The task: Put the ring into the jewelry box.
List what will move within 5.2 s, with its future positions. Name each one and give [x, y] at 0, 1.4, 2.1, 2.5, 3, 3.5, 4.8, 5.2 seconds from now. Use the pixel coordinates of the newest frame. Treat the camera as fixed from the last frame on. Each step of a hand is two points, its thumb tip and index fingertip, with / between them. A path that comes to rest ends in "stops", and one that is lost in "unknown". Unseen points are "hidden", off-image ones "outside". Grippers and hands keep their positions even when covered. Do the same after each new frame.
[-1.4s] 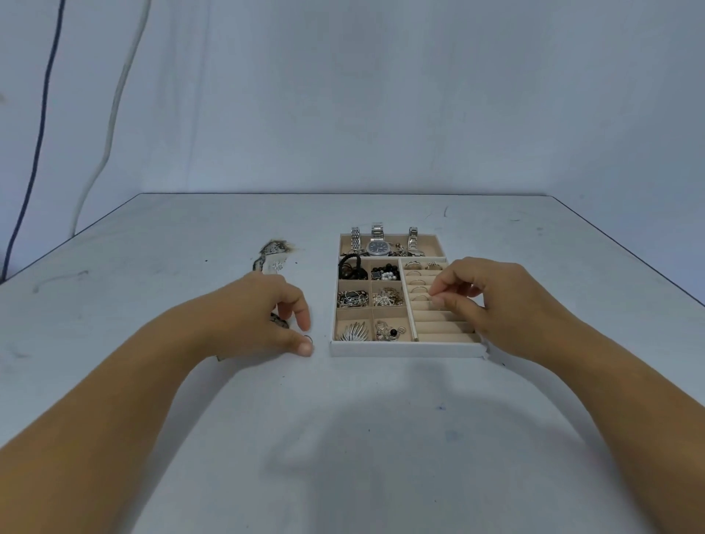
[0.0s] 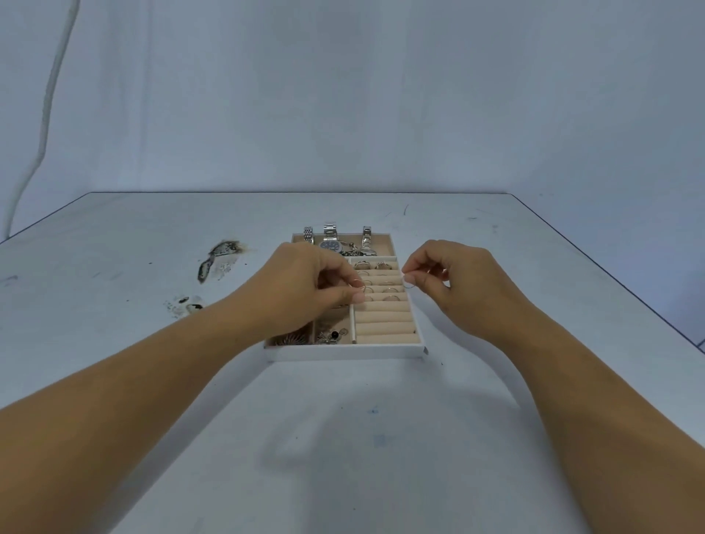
thin silver ring: [361, 291] [371, 309] stops
thin silver ring: [408, 283] [395, 295] [391, 309] stops
thin silver ring: hidden hidden hidden [449, 297] [448, 301] [428, 294] [365, 297] [391, 286]
thin silver ring: hidden hidden [181, 340] [181, 340] [181, 340] [181, 340] [182, 339] [278, 300]
left hand: [367, 298]/[363, 288] [377, 310]/[373, 297] [339, 336]/[349, 306] [339, 338]/[348, 306] [339, 337]/[349, 305] [339, 335]/[349, 305] [196, 352]/[179, 336] [285, 299]/[283, 295]
right hand: [407, 273]/[404, 272] [394, 283]/[391, 283] [384, 303]/[383, 301] [434, 270]/[426, 271] [439, 293]/[456, 297] [424, 288]/[437, 284] [376, 294]/[365, 293] [398, 277]/[386, 275]

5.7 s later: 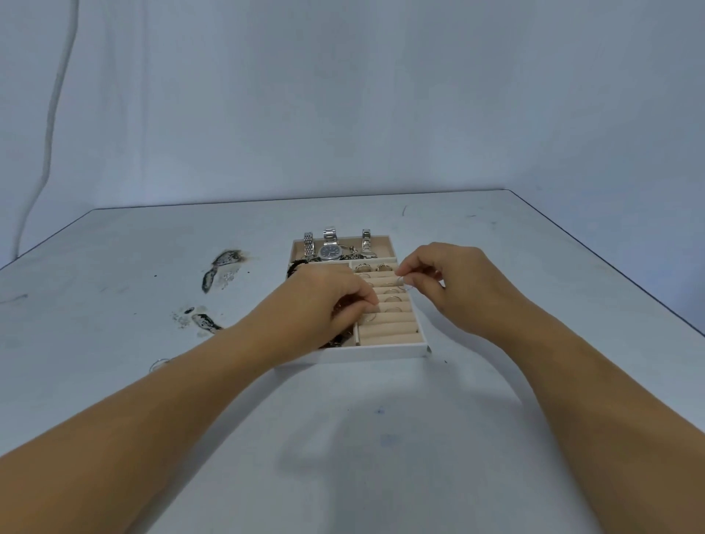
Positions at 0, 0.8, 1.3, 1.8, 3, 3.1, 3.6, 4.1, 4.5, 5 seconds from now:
thin silver ring: [401, 283] [404, 295] [391, 317] stops
thin silver ring: [160, 366] [160, 366] [160, 366] [160, 366] [160, 366] [160, 366] [160, 366] [174, 361] [200, 347] [221, 336]
thin silver ring: hidden hidden hidden hidden [397, 291] [382, 300] [359, 307] [353, 309] [358, 306] [364, 303]
left hand: [373, 306]/[376, 304] [361, 310]/[370, 290] [334, 328]/[347, 300] [333, 328]/[347, 298] [333, 329]/[348, 298] [335, 328]/[349, 297] [198, 351]/[201, 330] [204, 365]/[181, 348] [213, 342]/[200, 333] [228, 341]/[211, 331]
right hand: [406, 274]/[396, 273] [405, 282]/[395, 286] [389, 304]/[379, 310] [389, 311]/[376, 317] [396, 287]/[401, 270] [381, 298]/[386, 276] [368, 306]/[364, 300] [367, 307]/[362, 302] [370, 304]/[365, 299] [375, 301]/[369, 296]

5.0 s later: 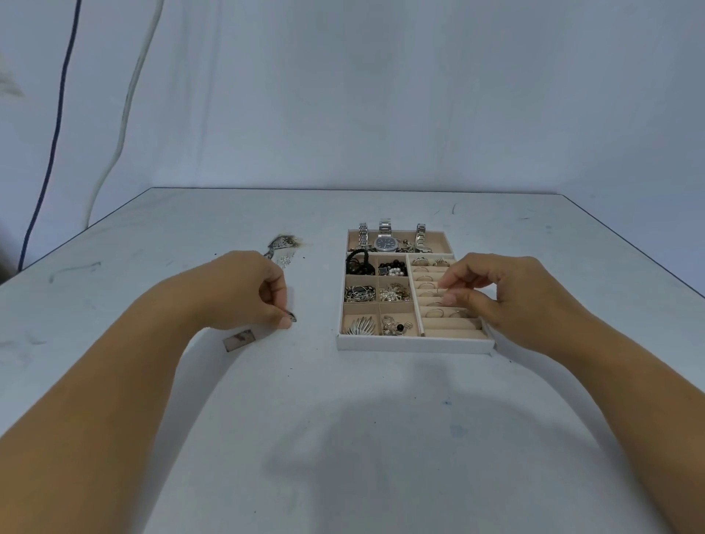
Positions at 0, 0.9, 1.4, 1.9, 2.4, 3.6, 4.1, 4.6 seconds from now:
thin silver ring: [287, 316] [447, 322] [443, 326] [436, 326] stops
thin silver ring: [443, 295] [484, 278] [489, 276] [478, 281] [458, 323] [465, 324] stops
left hand: [293, 321]/[279, 310] [451, 318]/[451, 313] [451, 321]/[451, 323] [410, 315]/[410, 285] [407, 317]/[409, 294] stops
right hand: [443, 294]/[441, 288] [485, 271]/[482, 270] [491, 268]/[487, 267] [479, 274]/[476, 273] [455, 316]/[451, 315] [466, 316]/[463, 316] [519, 291]/[517, 284] [504, 309]/[507, 308]

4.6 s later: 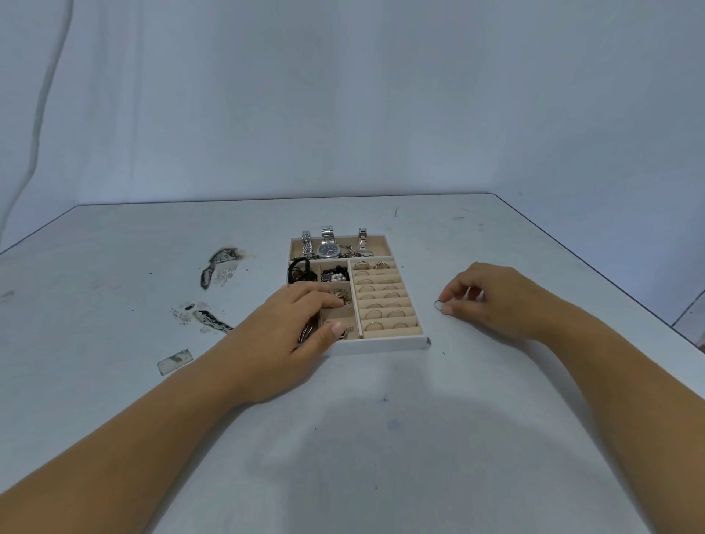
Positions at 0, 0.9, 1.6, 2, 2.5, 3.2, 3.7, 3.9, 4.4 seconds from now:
thin silver ring: [441, 305] [430, 317] [435, 316] [438, 315] [441, 316] [375, 316] [382, 331] [383, 333] [378, 336]
left hand: [342, 321]/[347, 296] [355, 315]/[358, 289] [448, 318]/[424, 299] [448, 321]/[435, 299] [446, 320]/[436, 309] [366, 312]/[369, 317] [376, 328]/[370, 336] [378, 328]/[371, 338] [351, 336]/[362, 288]
right hand: [439, 305]/[442, 303] [457, 307]/[448, 290] [461, 311]/[451, 291] [460, 313]/[449, 289] [460, 311]/[450, 289] [431, 317]/[419, 298] stops

